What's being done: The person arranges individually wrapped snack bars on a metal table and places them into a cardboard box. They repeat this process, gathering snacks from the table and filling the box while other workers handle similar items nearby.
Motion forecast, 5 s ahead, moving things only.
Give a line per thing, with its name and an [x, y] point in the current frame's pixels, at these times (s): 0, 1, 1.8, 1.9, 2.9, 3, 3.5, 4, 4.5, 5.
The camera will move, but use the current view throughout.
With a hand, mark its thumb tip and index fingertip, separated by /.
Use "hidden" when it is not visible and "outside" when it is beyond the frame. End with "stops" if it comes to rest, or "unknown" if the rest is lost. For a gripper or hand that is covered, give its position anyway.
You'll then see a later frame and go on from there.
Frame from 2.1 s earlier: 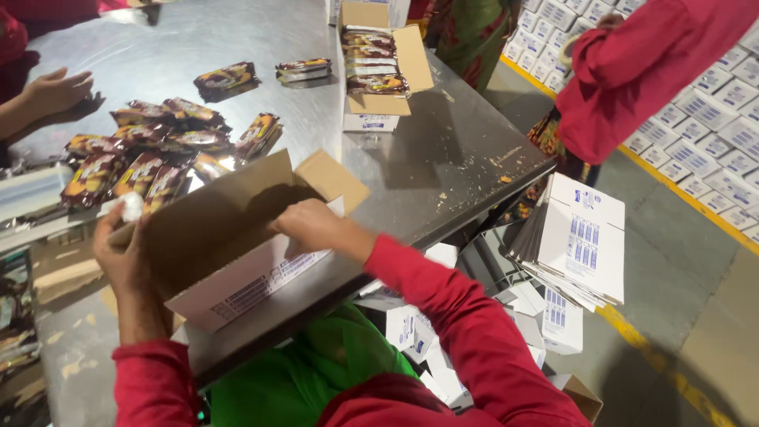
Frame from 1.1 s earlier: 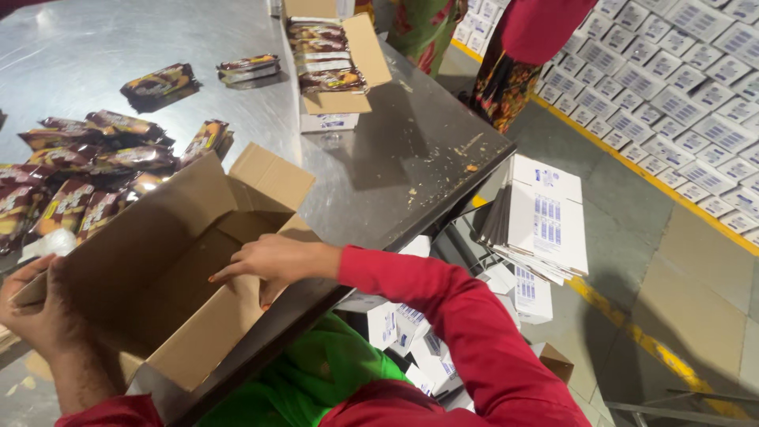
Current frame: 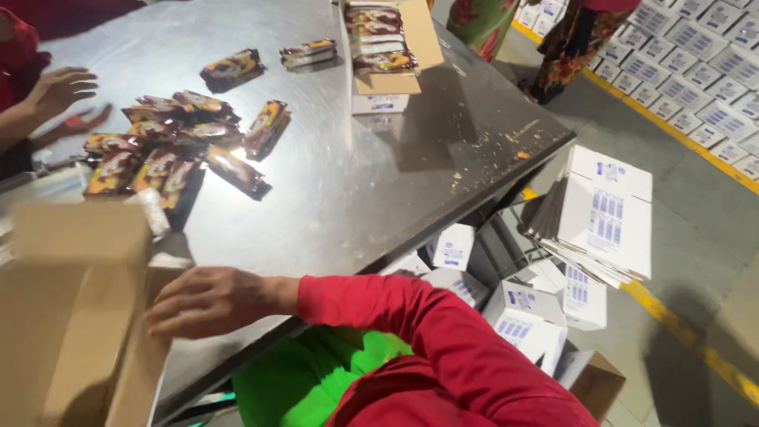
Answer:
open cardboard box: [77, 320] [142, 331] [98, 288] [96, 291] [102, 289] stops
row of brown wrapped snack bars: hidden [222, 133] [310, 170] [314, 181] [306, 216] [307, 215] [311, 212] [306, 230] stops
left hand: [195, 354]/[175, 363] [153, 350]/[141, 341] [155, 336]/[130, 310] [161, 333]/[124, 299] [292, 224]/[257, 208] [302, 228]/[266, 211] [304, 225]/[265, 209] [315, 242]/[278, 214] stops
right hand: [190, 316]/[173, 315] [170, 132]/[160, 133] [296, 180]/[280, 171] [302, 196]/[285, 184] [319, 211]/[324, 176] [317, 215]/[322, 178] [315, 227]/[322, 189] [351, 153]/[358, 123] [298, 118]/[294, 95] [343, 168]/[345, 143]

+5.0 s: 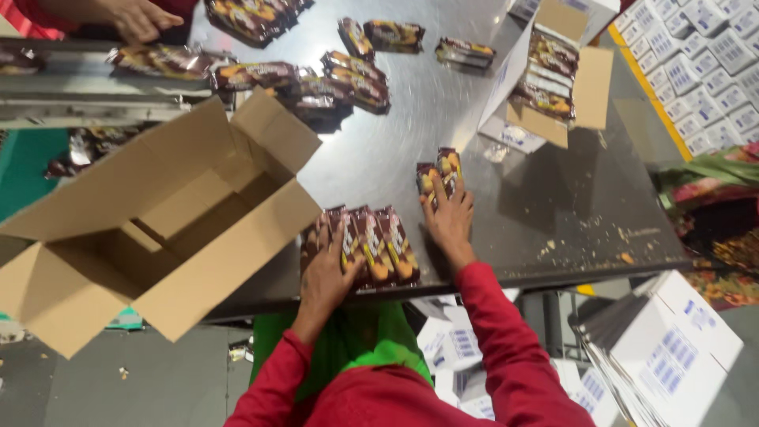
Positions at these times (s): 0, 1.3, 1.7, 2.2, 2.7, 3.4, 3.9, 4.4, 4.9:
row of brown wrapped snack bars: [362, 247] [379, 253] [389, 233] [170, 233] [183, 218] [193, 229] [198, 218] [191, 231] [191, 231]
row of brown wrapped snack bars: hidden hidden hidden hidden hidden [279, 248] [279, 248] [374, 224] [407, 261]
left hand: [362, 262]/[341, 223] [343, 245]/[316, 254] [319, 278]/[257, 276] [112, 275]/[22, 282] [127, 245]/[95, 219] [142, 248]/[123, 223] [152, 246]/[143, 231] [381, 235]/[359, 206] [394, 259]/[392, 246]
right hand: [420, 201]/[432, 178] [424, 262]/[442, 237] [432, 238]/[502, 210] [234, 205]/[264, 153] [233, 178]/[218, 147] [236, 216]/[215, 201] [235, 184]/[224, 162] [378, 184]/[395, 157] [443, 228]/[449, 215]

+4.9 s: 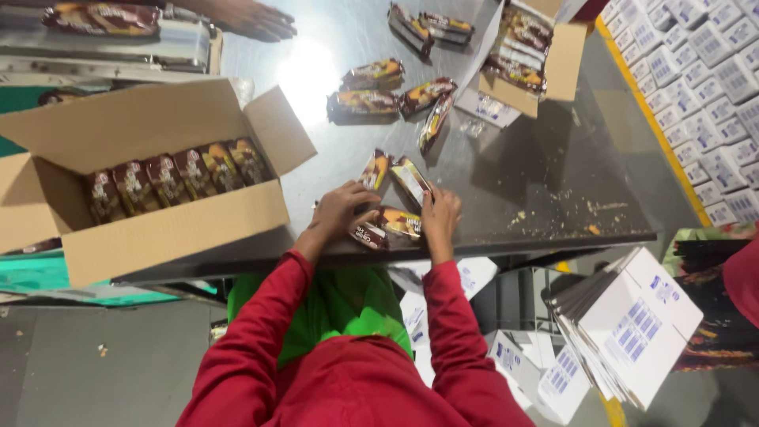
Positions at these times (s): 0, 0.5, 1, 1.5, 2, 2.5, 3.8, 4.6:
row of brown wrapped snack bars: [385, 204] [391, 199] [384, 190] [369, 203] [351, 208] [353, 203] [368, 210] [422, 194]
left hand: [376, 216]/[375, 205] [346, 244]/[359, 221] [367, 213]/[368, 189] [362, 220]/[346, 194] [349, 224]/[331, 187] [350, 221]/[332, 191] [350, 223]/[328, 190] [354, 206]/[311, 177]
right hand: [426, 194]/[432, 183] [414, 190]/[425, 175] [380, 184]/[402, 160] [378, 220]/[399, 194] [427, 103]/[442, 84] [447, 109]/[457, 93] [417, 197]/[433, 179] [451, 209]/[489, 192]

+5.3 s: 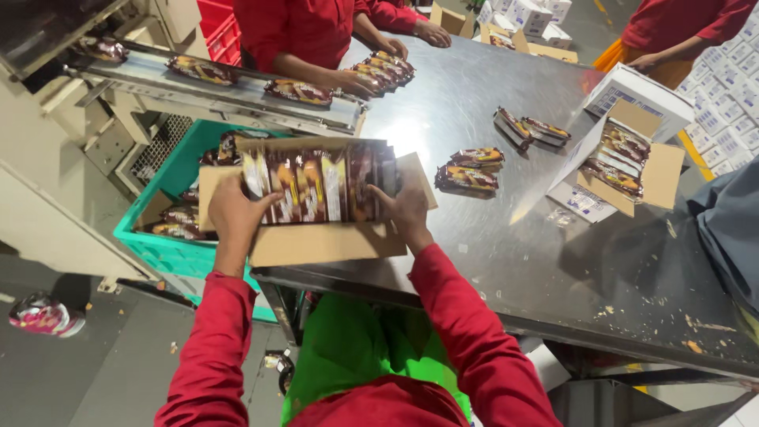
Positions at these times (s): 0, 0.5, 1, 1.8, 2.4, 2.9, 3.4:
open cardboard box: [320, 204] [320, 204] [319, 219] [312, 224] stops
row of brown wrapped snack bars: [318, 184] [316, 208] [316, 217] [321, 225] stops
bunch of brown wrapped snack bars: [471, 170] [471, 170] [471, 170] [467, 189] [469, 194] [477, 229] [475, 266]
left hand: [280, 193]/[245, 175] [302, 225]/[297, 184] [309, 241]/[291, 218] [467, 232]/[442, 207] [478, 204]/[450, 175] [476, 222]/[469, 202] [464, 262]/[471, 236]
right hand: [370, 185]/[397, 172] [352, 209]/[353, 194] [356, 212]/[361, 210] [478, 193]/[485, 174] [511, 139]/[521, 135] [490, 204]/[504, 203] [516, 274]/[534, 259]

